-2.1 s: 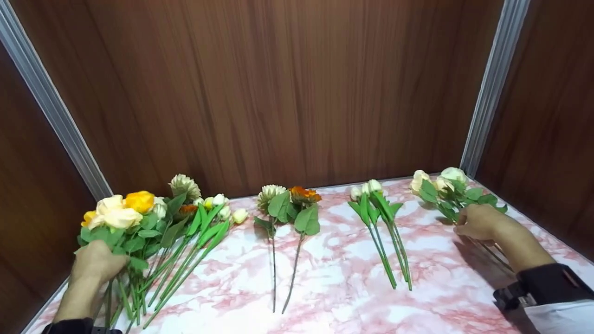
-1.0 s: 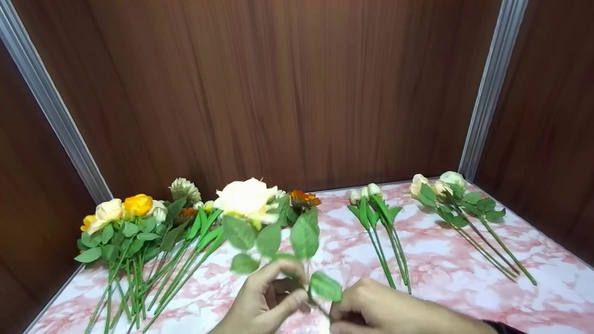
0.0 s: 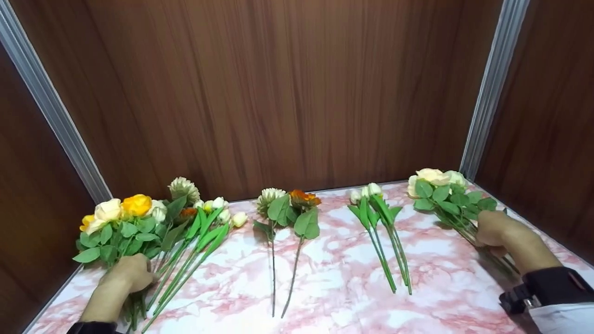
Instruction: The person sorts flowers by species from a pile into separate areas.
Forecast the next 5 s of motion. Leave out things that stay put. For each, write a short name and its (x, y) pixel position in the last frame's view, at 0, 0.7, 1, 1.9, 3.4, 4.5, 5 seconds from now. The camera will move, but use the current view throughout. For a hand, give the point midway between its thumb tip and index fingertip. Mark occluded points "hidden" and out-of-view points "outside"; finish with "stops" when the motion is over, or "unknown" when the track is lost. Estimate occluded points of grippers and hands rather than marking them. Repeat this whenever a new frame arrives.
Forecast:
pale green chrysanthemum: (172, 221) (167, 219) (182, 171) (329, 207) (282, 219) stops
white tulip: (199, 238) (199, 238) (199, 238) (199, 238) (198, 238) (239, 193) (298, 226)
left hand: (157, 273) (160, 257) (208, 234) (324, 317) (192, 263) (265, 245) (330, 285)
right hand: (489, 237) (475, 228) (435, 212) (334, 295) (351, 273) (340, 288) (339, 315)

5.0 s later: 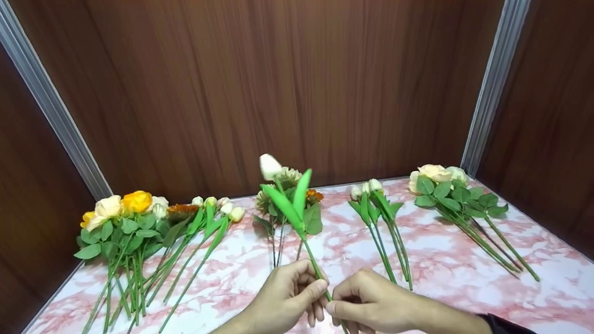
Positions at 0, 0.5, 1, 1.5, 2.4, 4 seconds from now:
white tulip: (299, 225) (341, 195) (381, 218) stops
yellow-cream tulip: (204, 258) (204, 258) (204, 258) (206, 254) (297, 233) (388, 213)
left hand: (331, 284) (267, 240) (193, 270) (198, 269) (327, 279) (179, 266)
right hand: (340, 314) (370, 253) (406, 240) (401, 246) (339, 320) (413, 234)

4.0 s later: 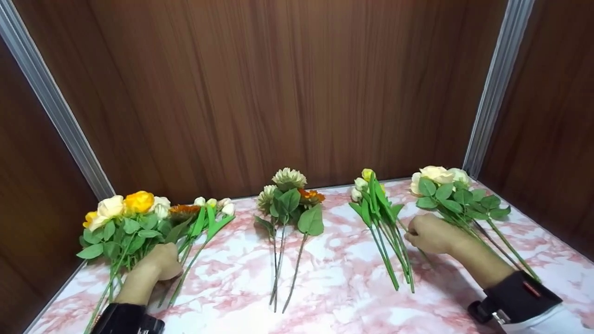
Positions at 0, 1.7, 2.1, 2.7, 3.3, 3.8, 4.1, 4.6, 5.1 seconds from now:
yellow tulip: (191, 238) (324, 199) (371, 231) stops
white tulip: (204, 244) (204, 244) (204, 244) (206, 245) (204, 235) (204, 207) (268, 197) (337, 235) (364, 215)
left hand: (180, 267) (293, 251) (192, 266) (193, 275) (204, 248) (215, 224) (268, 243) (332, 306) (272, 242)
right hand: (415, 236) (358, 270) (395, 254) (385, 267) (388, 271) (383, 265) (366, 260) (339, 291) (377, 225)

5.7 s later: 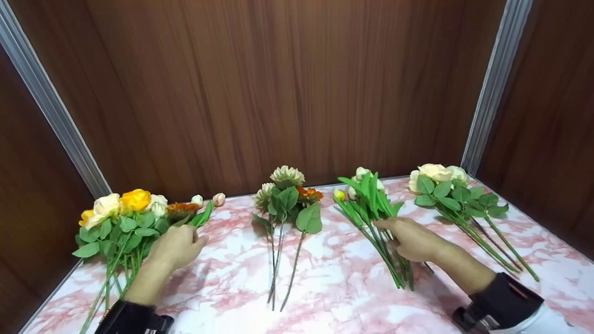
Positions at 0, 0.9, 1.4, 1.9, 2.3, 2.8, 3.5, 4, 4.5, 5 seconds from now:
blush white tulip: (189, 224) (189, 224) (189, 224) (185, 240) (214, 220) (311, 238) (349, 194) (379, 222) stops
pale pink tulip: (197, 225) (197, 225) (197, 225) (197, 225) (197, 225) (197, 225) (197, 225) (189, 241) (205, 213) (294, 215)
left hand: (207, 238) (170, 265) (175, 264) (178, 258) (216, 243) (333, 300) (229, 234) (173, 265) (207, 242) (319, 282)
right hand: (385, 230) (382, 257) (381, 254) (380, 256) (363, 251) (338, 324) (381, 249) (408, 249) (401, 243) (344, 305)

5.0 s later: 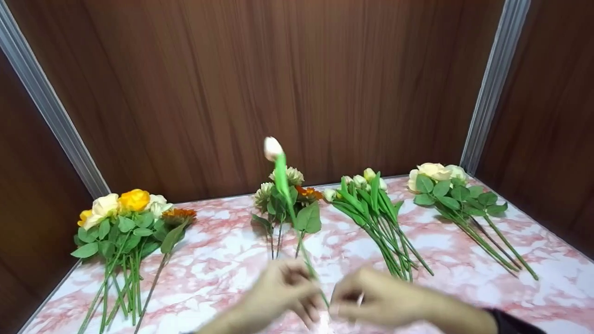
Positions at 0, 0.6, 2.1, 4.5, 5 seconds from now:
pale pink tulip: (292, 213) (299, 212) (380, 212) stops
orange chrysanthemum: (168, 250) (168, 250) (199, 208) (238, 244) (238, 244)
left hand: (318, 281) (301, 257) (209, 234) unknown
right hand: (343, 304) (347, 288) (405, 244) (403, 244) (399, 242)

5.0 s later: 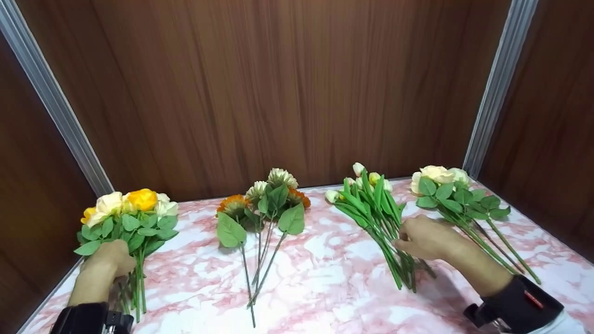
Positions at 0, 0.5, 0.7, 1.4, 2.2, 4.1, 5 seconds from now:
orange-yellow rose: (130, 232) (129, 232) (129, 231) (239, 184) (282, 238) (472, 200) (471, 199)
small pale yellow rose: hidden (132, 215) (132, 215) (132, 215) (132, 215) (126, 230) (130, 193)
right hand: (402, 244) (401, 243) (401, 243) (368, 261) (352, 321) (488, 236) (499, 232)

